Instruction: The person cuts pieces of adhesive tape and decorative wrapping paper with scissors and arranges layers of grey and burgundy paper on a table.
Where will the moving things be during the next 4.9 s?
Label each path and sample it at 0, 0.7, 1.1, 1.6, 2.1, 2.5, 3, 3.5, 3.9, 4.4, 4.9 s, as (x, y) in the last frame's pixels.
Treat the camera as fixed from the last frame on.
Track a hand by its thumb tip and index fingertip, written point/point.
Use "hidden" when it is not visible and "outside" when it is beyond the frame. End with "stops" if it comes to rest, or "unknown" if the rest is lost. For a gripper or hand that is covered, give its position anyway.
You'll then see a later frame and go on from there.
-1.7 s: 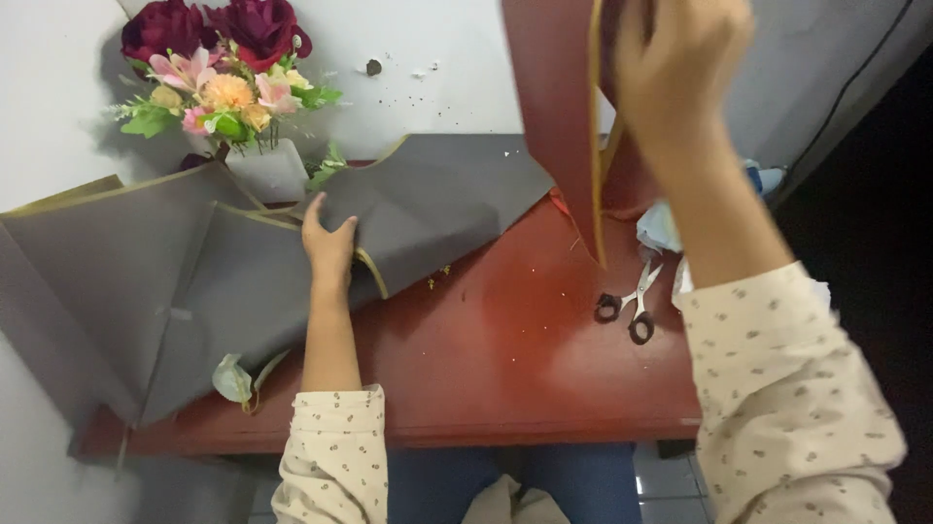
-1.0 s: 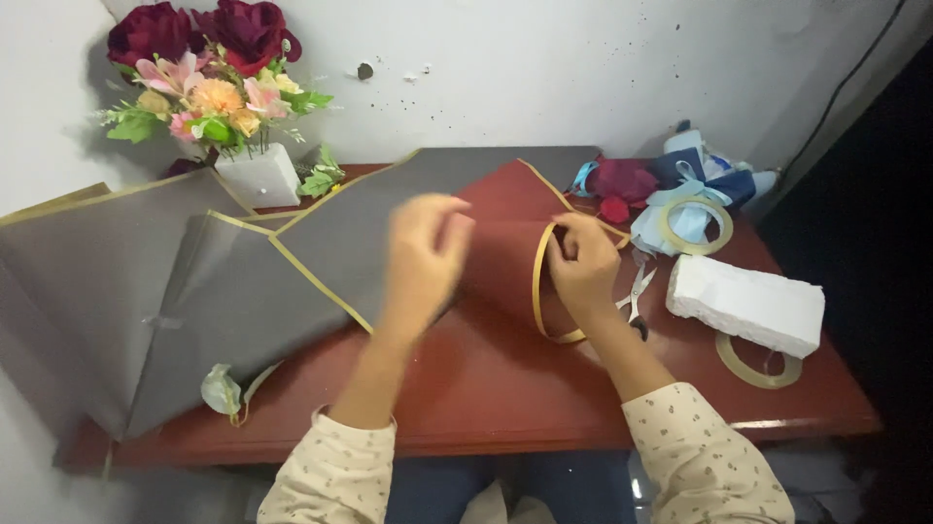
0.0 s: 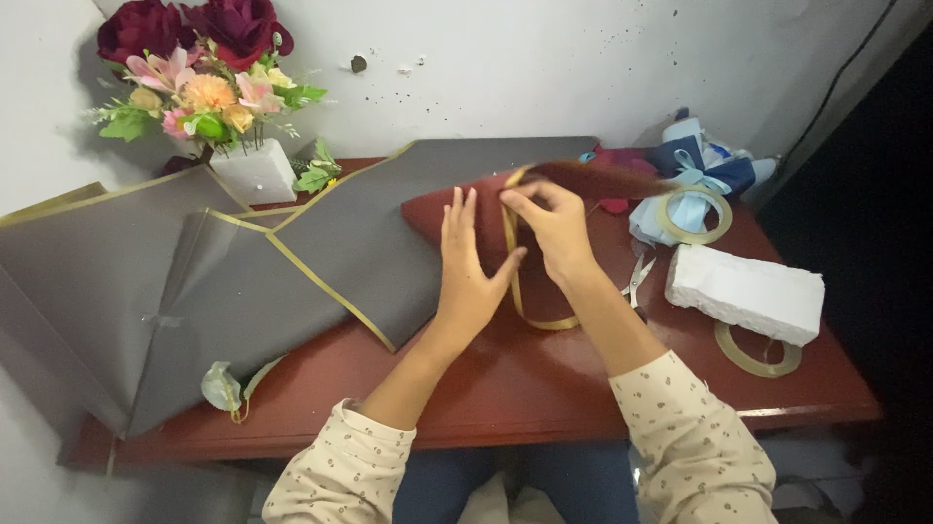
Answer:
burgundy wrapping paper sheet with gold border: (481, 226) (395, 139) (385, 164) (418, 268) (413, 282) (392, 283) (367, 279) (371, 277) (380, 297) (411, 306) (330, 263)
burgundy wrapping paper sheet with gold border: hidden (487, 251) (499, 267) (536, 263) (595, 263) (600, 274) (606, 271) (610, 270) (604, 275) (587, 286) (581, 289)
left hand: (523, 247)/(469, 189) (430, 203)/(414, 185) (408, 204)/(427, 198) (396, 240)/(376, 235) (347, 249)/(332, 230) (323, 248)/(321, 246) (262, 239)/(254, 230) (283, 244)/(265, 222) (445, 248)/(400, 274) (452, 220)/(422, 233) (283, 180)/(263, 181)
right hand: (500, 194)/(509, 195) (408, 151)/(425, 160) (440, 123)/(449, 133) (522, 106)/(522, 118) (636, 103)/(641, 120) (688, 126)/(694, 139) (722, 119)/(730, 132) (728, 114)/(738, 121) (713, 122)/(723, 139) (712, 129)/(723, 139) (719, 129)/(726, 144)

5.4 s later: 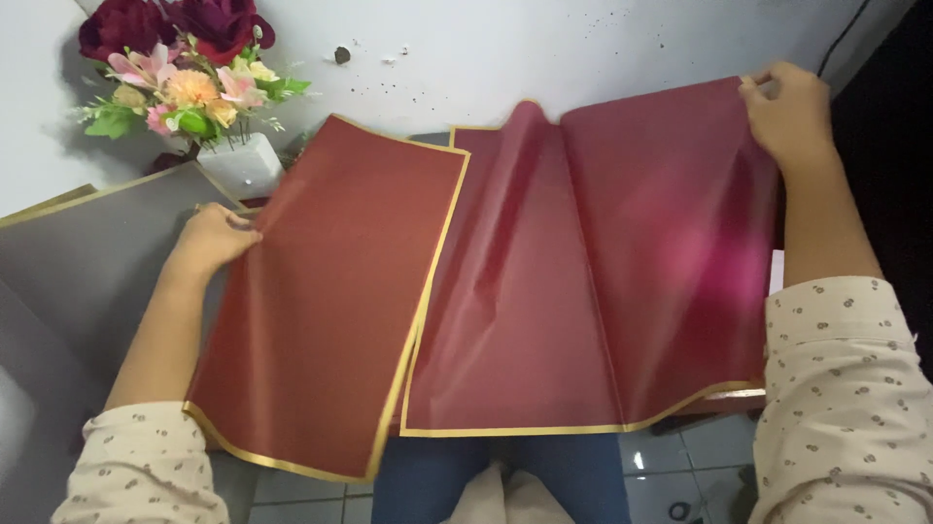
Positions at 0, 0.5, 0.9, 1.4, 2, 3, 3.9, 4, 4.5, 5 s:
burgundy wrapping paper sheet with gold border: (332, 298) (310, 299) stops
burgundy wrapping paper sheet with gold border: (590, 269) (595, 265) (543, 286) (518, 277) (522, 289) (522, 289) (556, 271) (570, 255) (546, 198) (463, 172)
black-handled scissors: (617, 285) (617, 285) (617, 285) (617, 285) (633, 239) hidden (624, 144) (628, 131) (649, 90) (564, 109)
left hand: (261, 236)/(252, 233) (431, 259)/(429, 244) (454, 164)/(506, 189) (460, 229)/(456, 214) (531, 254)/(540, 240) (442, 213)/(438, 202) (451, 219)/(438, 207) (473, 214)/(455, 195) (473, 198)/(457, 188) (387, 177)/(368, 166)
right hand: (742, 82)/(749, 95) (729, 63)/(724, 61) (524, 95)/(520, 100) (593, 173)/(596, 182) (616, 269)/(628, 268) (617, 236)/(638, 233) (599, 165)/(607, 160) (607, 148)/(612, 145) (608, 111)/(633, 111) (532, 115)/(552, 110)

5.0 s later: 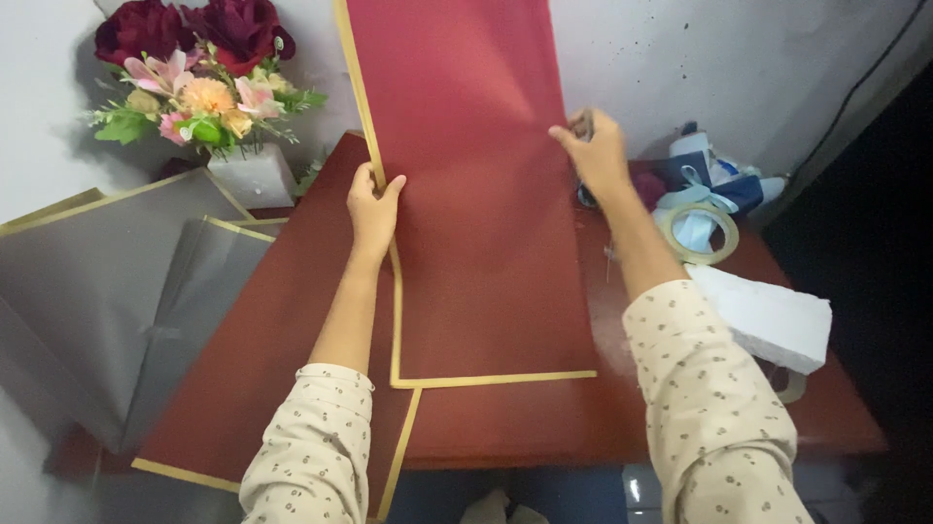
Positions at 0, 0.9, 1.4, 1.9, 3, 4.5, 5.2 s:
burgundy wrapping paper sheet with gold border: (481, 182) (450, 205) (450, 205) (450, 205) (446, 197) (419, 174) (415, 179)
black-handled scissors: (586, 127) (544, 233) (509, 216) (550, 223) (626, 388) (567, 280) (573, 276)
left hand: (404, 182)/(386, 171) (532, 262)/(523, 235) (512, 239)/(512, 232) (548, 270)/(513, 239) (539, 318)/(513, 255) (528, 261)/(511, 227) (543, 284)/(537, 271)
right hand: (551, 130)/(570, 126) (534, 220)/(543, 183) (527, 247)/(530, 219) (548, 245)/(551, 213) (624, 419)/(653, 410) (569, 319)/(592, 302) (573, 314)/(600, 296)

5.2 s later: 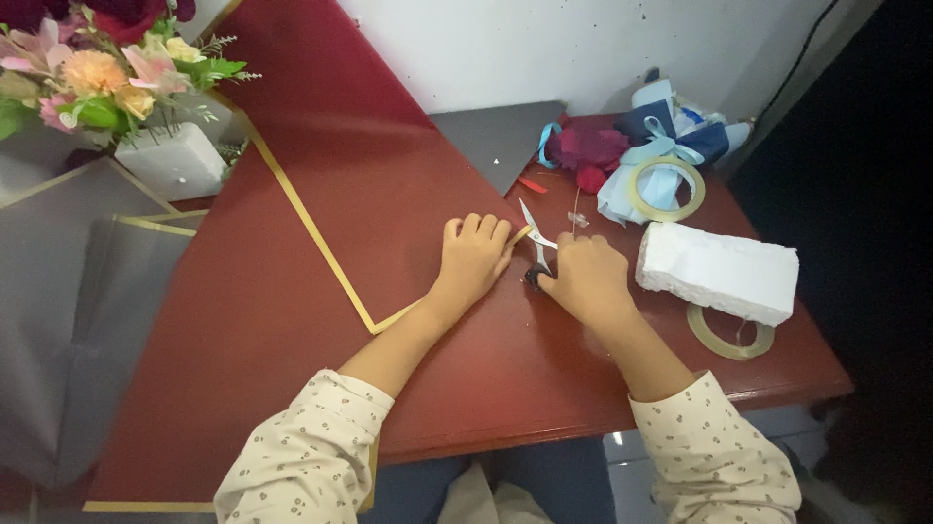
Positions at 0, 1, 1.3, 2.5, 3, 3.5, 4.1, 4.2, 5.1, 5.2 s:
burgundy wrapping paper sheet with gold border: (360, 146) (359, 144) (359, 144) (355, 146) (353, 142) (344, 137) (336, 148) (336, 147) (340, 157) (350, 156)
black-handled scissors: (536, 237) (539, 238) (536, 235) (533, 236) (577, 235) (408, 232) (329, 269) (339, 259) (415, 184) (451, 157)
left hand: (510, 248)/(502, 235) (503, 240)/(504, 242) (502, 242)/(502, 240) (501, 241)/(505, 238) (497, 237)/(500, 234) (385, 206)/(381, 208) (283, 221)/(274, 219) (282, 222)/(276, 219) (313, 227)/(272, 217) (316, 228)/(271, 219)
right hand: (540, 276)/(567, 255) (540, 277)/(568, 254) (538, 276)/(567, 253) (532, 276)/(559, 252) (599, 286)/(613, 252) (420, 263)/(410, 226) (370, 300)/(348, 260) (376, 286)/(354, 254) (414, 201)/(411, 172) (448, 175)/(446, 146)

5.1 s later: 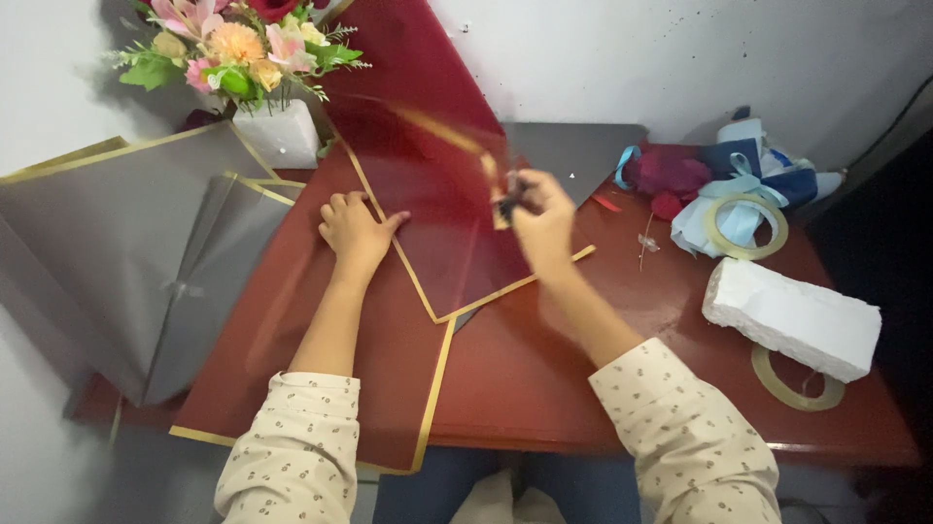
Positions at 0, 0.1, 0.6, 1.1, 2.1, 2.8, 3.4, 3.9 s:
burgundy wrapping paper sheet with gold border: (437, 153) (447, 153) (516, 153) (531, 170) (542, 176) (549, 183) stops
black-handled scissors: (513, 189) (553, 168) (701, 158) (762, 209) (760, 236) (790, 189) (722, 159) (707, 160)
left hand: (401, 216)/(364, 201) (405, 217)/(364, 202) (397, 222)/(373, 212) (376, 200)/(364, 199) (385, 202)/(379, 199) (388, 208)/(378, 197) (389, 211)/(393, 197) (388, 212)/(389, 191)
right hand: (508, 205)/(513, 178) (546, 185)/(552, 157) (664, 160)/(699, 146) (719, 217)/(760, 204) (755, 269)/(774, 223) (761, 224)/(794, 198) (702, 203)/(722, 176) (708, 196)/(717, 171)

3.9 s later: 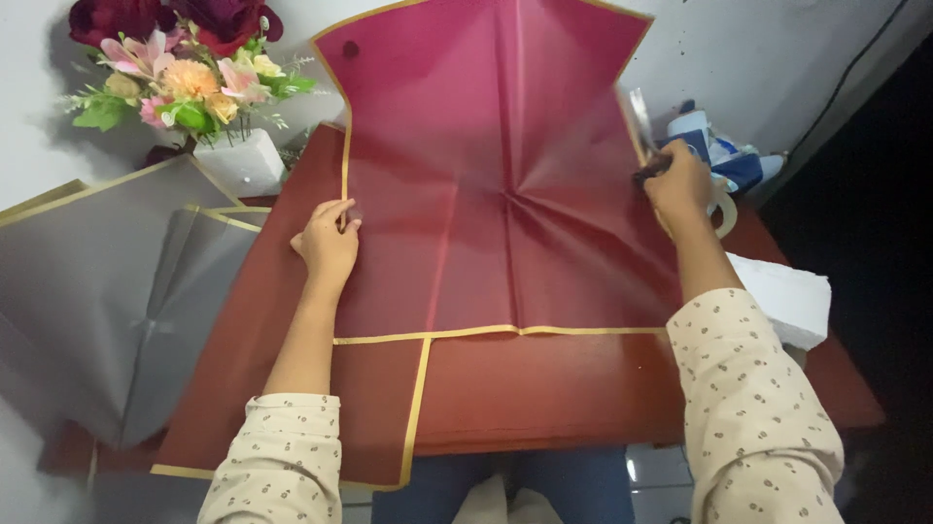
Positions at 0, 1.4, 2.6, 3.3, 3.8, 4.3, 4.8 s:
burgundy wrapping paper sheet with gold border: (509, 186) (491, 176) (496, 158) stops
black-handled scissors: (650, 148) (553, 253) (490, 288) stops
left hand: (356, 225)/(355, 204) (482, 306)/(481, 290) (479, 257)/(479, 250) (474, 262)/(476, 255) stops
right hand: (655, 182)/(660, 158) (531, 259)/(535, 263) (465, 292)/(476, 308) (475, 292)/(482, 312) stops

